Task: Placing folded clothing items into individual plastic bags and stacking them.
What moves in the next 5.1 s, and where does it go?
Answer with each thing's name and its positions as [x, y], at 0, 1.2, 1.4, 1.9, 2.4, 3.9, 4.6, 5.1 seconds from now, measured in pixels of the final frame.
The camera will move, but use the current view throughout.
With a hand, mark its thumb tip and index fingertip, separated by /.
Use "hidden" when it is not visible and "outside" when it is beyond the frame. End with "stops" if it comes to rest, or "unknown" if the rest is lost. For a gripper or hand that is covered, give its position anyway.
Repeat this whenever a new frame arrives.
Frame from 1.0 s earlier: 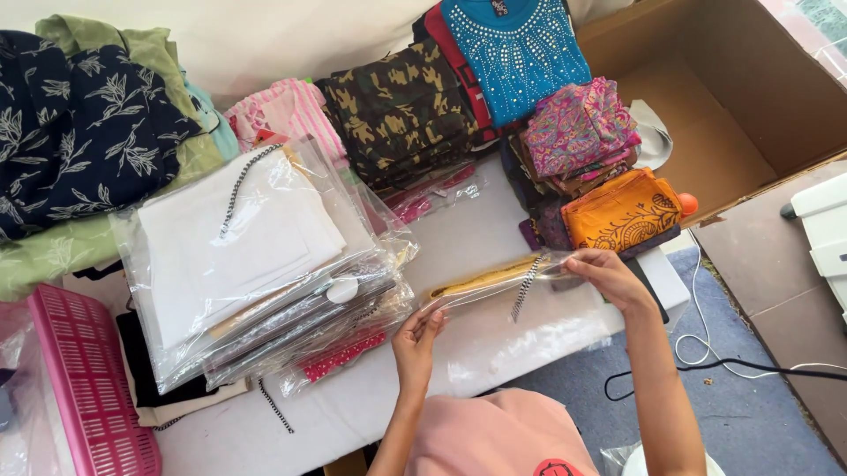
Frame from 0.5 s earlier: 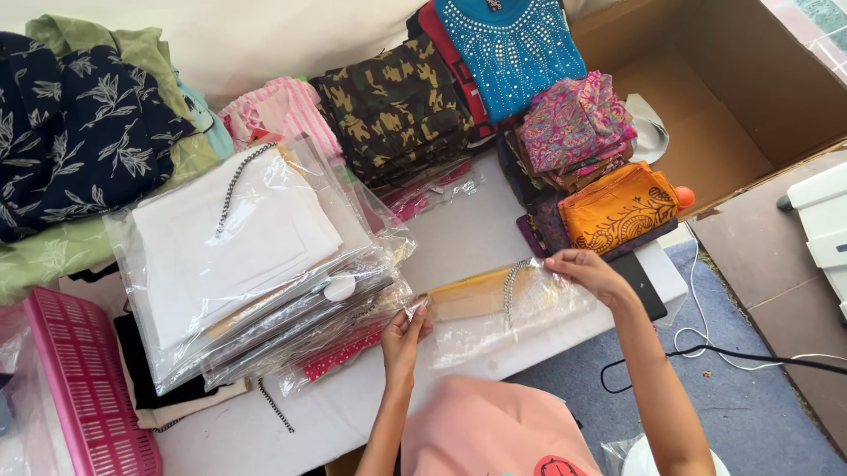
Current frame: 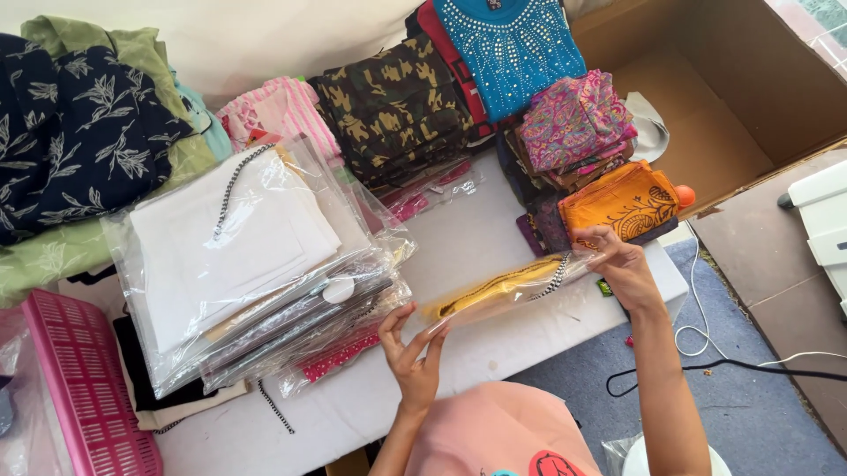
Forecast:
yellow folded garment in clear plastic bag: [495, 290] [475, 296] [474, 298] [489, 288] [426, 224] [242, 230] [243, 230] [239, 217]
left hand: [446, 330]/[442, 321] [429, 370]/[437, 360] [412, 351]/[406, 341] [445, 324]/[444, 318] [323, 343]/[318, 333] [260, 274]/[198, 222] [243, 271]/[200, 221] [206, 344]/[184, 335]
right hand: [586, 266]/[589, 261] [555, 323]/[540, 315] [551, 299]/[548, 292] [551, 288]/[548, 278] [516, 208]/[512, 181] [269, 245]/[249, 190] [270, 236]/[252, 185] [394, 183]/[372, 176]

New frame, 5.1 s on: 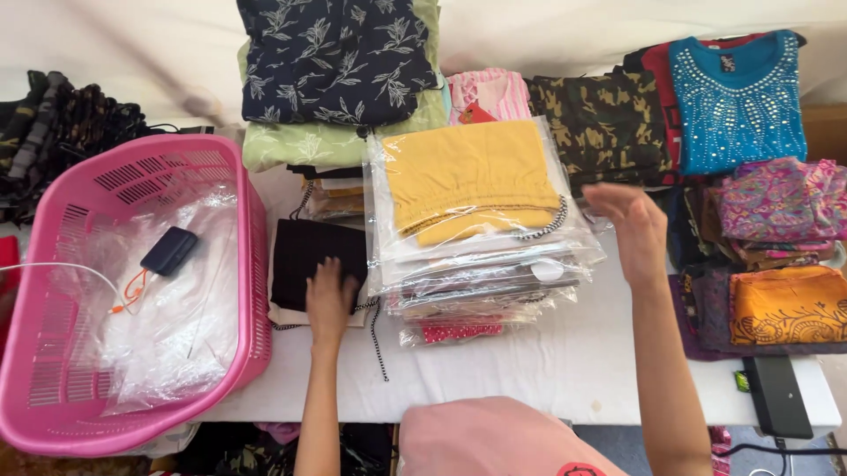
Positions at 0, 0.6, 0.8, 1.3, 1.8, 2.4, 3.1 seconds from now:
black folded garment with striped drawstring: [318, 263] [318, 263] [318, 263] [318, 260] [317, 262] [306, 248] [451, 398]
left hand: [346, 276]/[330, 260] [315, 280]/[313, 283] [340, 294]/[332, 274] [336, 304]/[329, 274] [336, 300]/[325, 273] [302, 272]/[290, 256] [426, 417]/[425, 404]
right hand: [636, 205]/[602, 191] [653, 285]/[629, 279] [661, 302]/[636, 296] [659, 316]/[639, 308] [630, 325]/[613, 319] [556, 348]/[540, 340] [478, 399]/[470, 371]

